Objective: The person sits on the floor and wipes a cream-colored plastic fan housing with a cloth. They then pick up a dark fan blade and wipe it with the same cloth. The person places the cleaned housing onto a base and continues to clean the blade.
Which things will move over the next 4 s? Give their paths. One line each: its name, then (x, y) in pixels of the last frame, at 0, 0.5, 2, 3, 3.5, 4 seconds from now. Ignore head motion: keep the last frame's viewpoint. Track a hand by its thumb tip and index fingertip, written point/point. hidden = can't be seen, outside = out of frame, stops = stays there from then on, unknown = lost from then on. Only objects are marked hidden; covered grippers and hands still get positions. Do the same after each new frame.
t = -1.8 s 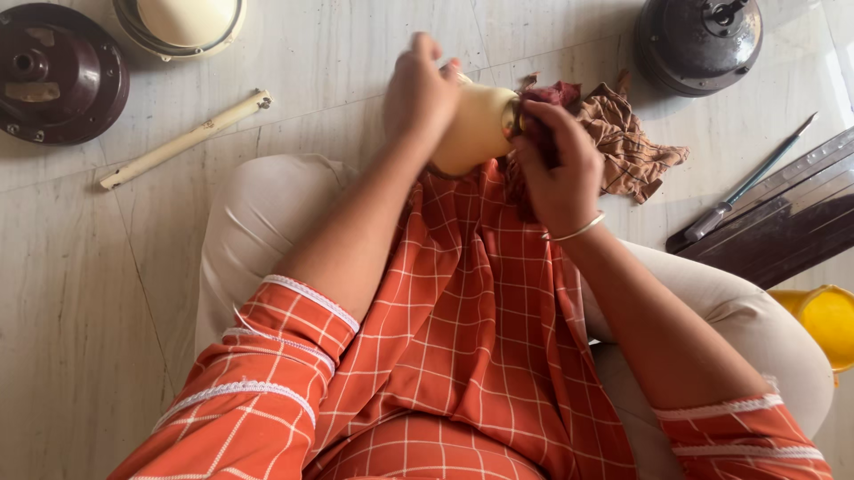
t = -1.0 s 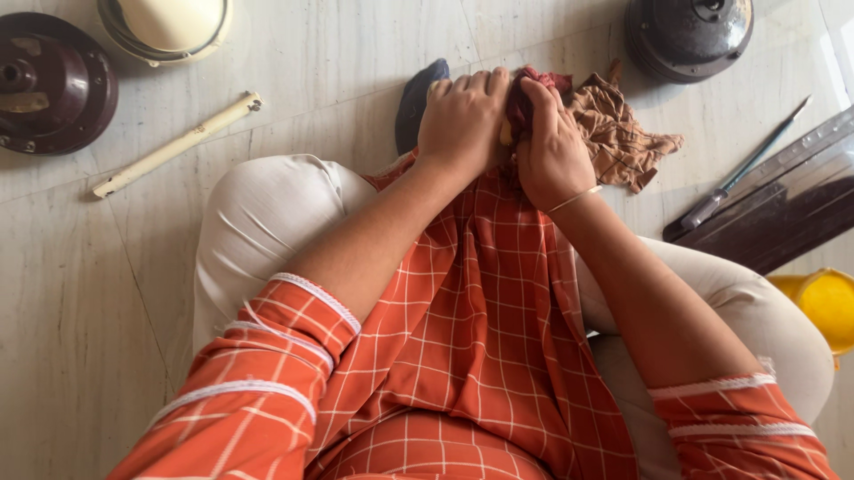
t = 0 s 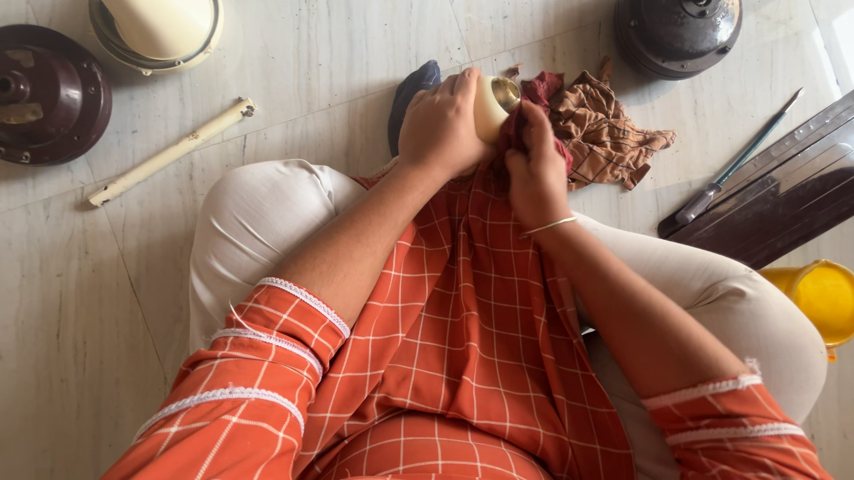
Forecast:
cream bell-shaped fan housing with gold rim: (486, 115) (479, 117) (495, 127) (464, 94) (493, 121) (488, 123)
dark red cloth: (534, 117) (536, 119) (534, 194) (519, 154) (539, 99) (549, 101)
left hand: (494, 139)/(472, 73) (487, 132)/(470, 68) (498, 88)/(499, 67) (451, 54)/(456, 36) (474, 73)/(494, 62) (476, 53)/(475, 49)
right hand: (516, 158)/(520, 104) (499, 168)/(512, 107) (533, 111)/(533, 69) (479, 187)/(510, 89) (496, 152)/(515, 92) (522, 130)/(523, 88)

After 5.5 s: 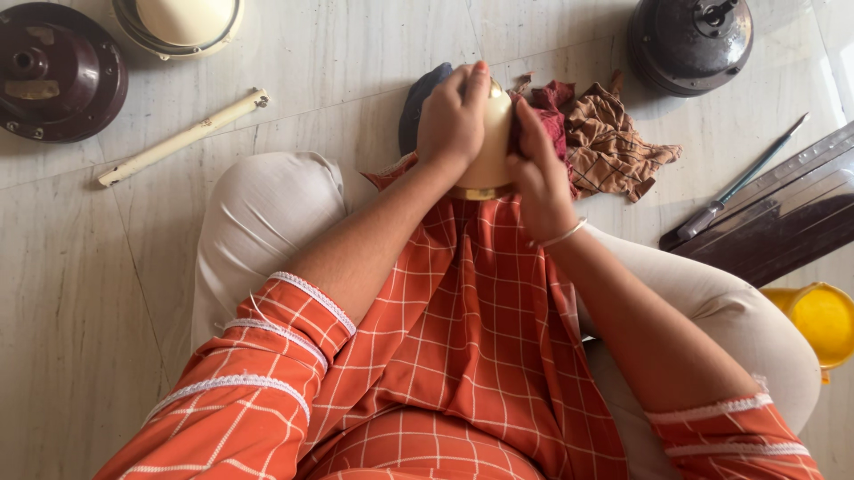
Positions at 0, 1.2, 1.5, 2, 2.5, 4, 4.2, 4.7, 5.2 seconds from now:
cream bell-shaped fan housing with gold rim: (488, 140) (492, 140) (476, 119) (478, 133) (480, 127) (453, 119) (453, 121) (468, 140) (477, 133)
dark red cloth: (550, 123) (547, 116) (541, 128) (545, 132) (545, 132) (531, 133) (530, 134) (539, 126) (543, 115)
left hand: (482, 63)/(487, 83) (481, 64)/(486, 91) (465, 57)/(480, 83) (465, 58)/(474, 84) (465, 60)/(474, 84) (442, 51)/(459, 77) (439, 52)/(453, 80) (459, 65)/(482, 90) (486, 73)/(479, 79)
right hand: (509, 163)/(514, 104) (510, 141)/(517, 82) (484, 180)/(490, 115) (492, 158)/(506, 89) (488, 148)/(504, 87) (459, 198)/(467, 142) (480, 184)/(471, 136) (490, 162)/(490, 134) (505, 157)/(522, 108)

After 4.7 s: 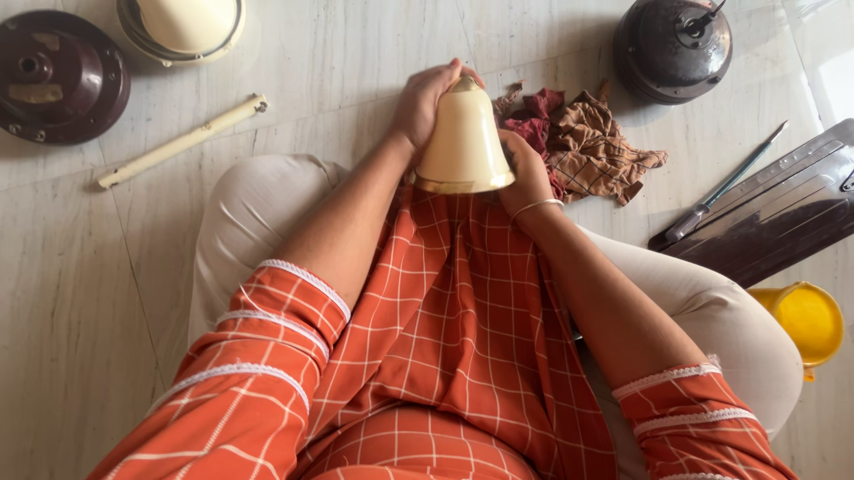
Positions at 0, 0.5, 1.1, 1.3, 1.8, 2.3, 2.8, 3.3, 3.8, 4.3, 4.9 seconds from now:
cream bell-shaped fan housing with gold rim: (463, 137) (472, 130) (458, 135) (460, 136) (458, 134) (464, 133) (474, 136) (464, 122) (456, 137) (473, 138) (471, 112)
left hand: (453, 62)/(477, 88) (480, 70)/(473, 76) (477, 71)/(476, 79) (480, 83)/(481, 85) (474, 72)/(474, 77) (477, 74)/(479, 80) (483, 80)/(489, 82) (449, 50)/(478, 72) (484, 56)/(486, 85) (488, 66)/(475, 76) (453, 32)/(450, 73)
right hand: (485, 160)/(484, 131) (500, 154)/(516, 104) (456, 182)/(490, 107) (473, 166)/(508, 85) (466, 191)/(487, 120) (469, 187)/(498, 104) (457, 171)/(513, 77) (485, 173)/(505, 101) (467, 189)/(478, 126) (501, 142)/(501, 104) (527, 138)/(523, 107)

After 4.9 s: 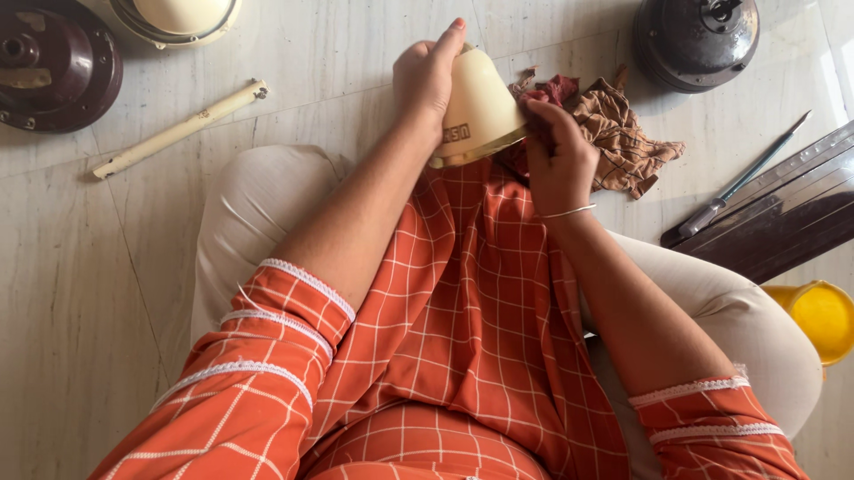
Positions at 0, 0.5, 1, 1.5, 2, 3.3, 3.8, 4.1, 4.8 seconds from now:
cream bell-shaped fan housing with gold rim: (476, 107) (494, 101) (493, 96) (502, 97) (493, 109) (498, 115) (482, 92) (488, 100) (501, 117)
dark red cloth: (540, 104) (548, 96) (551, 93) (523, 157) (545, 111) (559, 107) (549, 113) (530, 154) (553, 148)
left hand: (459, 25)/(455, 67) (518, 71)/(496, 62) (515, 75)/(491, 47) (491, 66)/(509, 58) (496, 72)/(500, 76) (466, 50)/(502, 68) (431, 51)/(473, 64) (440, 62)/(478, 78) (470, 71)/(507, 95)
right hand: (532, 133)/(530, 101) (538, 116)/(540, 111) (551, 121)/(554, 117) (530, 117)/(540, 113) (549, 114)/(551, 107) (516, 131)/(518, 132) (502, 123)/(489, 89) (436, 172)/(455, 115) (472, 164)/(462, 133)

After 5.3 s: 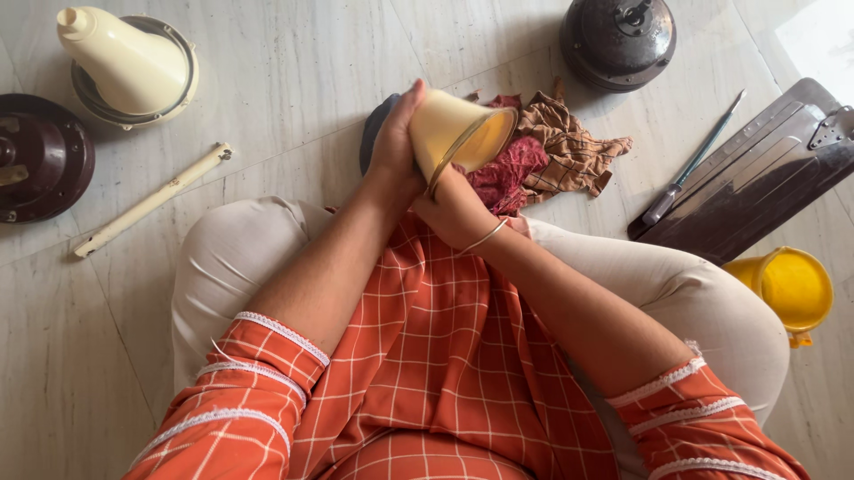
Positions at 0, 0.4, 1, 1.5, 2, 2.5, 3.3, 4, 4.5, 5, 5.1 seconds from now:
cream bell-shaped fan housing with gold rim: (458, 133) (468, 130) (468, 130) (464, 138) (469, 138) (453, 132) (433, 113) (447, 129) (432, 127) (423, 129) (405, 113)
dark red cloth: (508, 171) (511, 173) (513, 175) (521, 161) (541, 154) (531, 156) (591, 144) (656, 92) (627, 133) stops
brown checked cloth: (568, 147) (568, 147) (568, 147) (568, 147) (568, 147) (568, 147) (568, 147) (568, 147) (524, 156) (454, 168) (421, 185)
left hand: (414, 84)/(444, 105) (419, 87)/(457, 106) (421, 94)/(463, 112) (433, 98)/(473, 120) (438, 106)/(470, 129) (416, 93)/(442, 111) (449, 91)/(394, 64) (450, 103)/(421, 78) (425, 86)/(397, 84) (436, 96)/(415, 97) (431, 92)/(421, 103)
right hand: (419, 201)/(410, 164) (431, 190)/(418, 148) (435, 191)/(423, 152) (448, 203)/(435, 138) (434, 225)/(437, 162) (438, 208)/(428, 171) (635, 122)/(681, 118) (688, 106)/(700, 85) (560, 177)/(562, 170) (499, 113)/(483, 104) (448, 144)/(430, 106)

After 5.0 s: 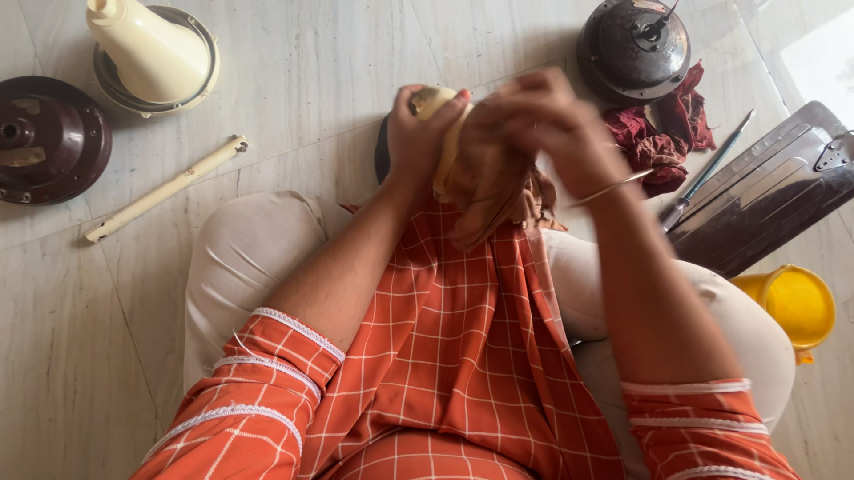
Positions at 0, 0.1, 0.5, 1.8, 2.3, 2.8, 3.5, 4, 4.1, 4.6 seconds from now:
cream bell-shaped fan housing with gold rim: (440, 131) (423, 114) (446, 120) (505, 157) (512, 154) (507, 162) (411, 98) stops
brown checked cloth: (494, 167) (466, 181) (462, 186) (505, 213) (504, 220) (504, 223) (470, 213) (459, 201) (451, 207) (493, 160)
left hand: (456, 98)/(434, 98) (450, 95)/(439, 105) (474, 114)/(446, 95) (482, 115)/(494, 133) (493, 112)/(499, 112) (495, 121)/(501, 136) (387, 54)/(388, 68) (376, 55)/(374, 66) (378, 56)/(376, 67) (381, 58)/(381, 67)
right hand: (519, 118)/(503, 108) (468, 146)/(452, 107) (476, 137)/(479, 115) (467, 172)/(474, 158) (483, 142)/(479, 137) (506, 140)/(475, 138) (466, 180)/(480, 148) (477, 155)/(474, 177) (461, 207)/(466, 191) (529, 119)/(541, 134)

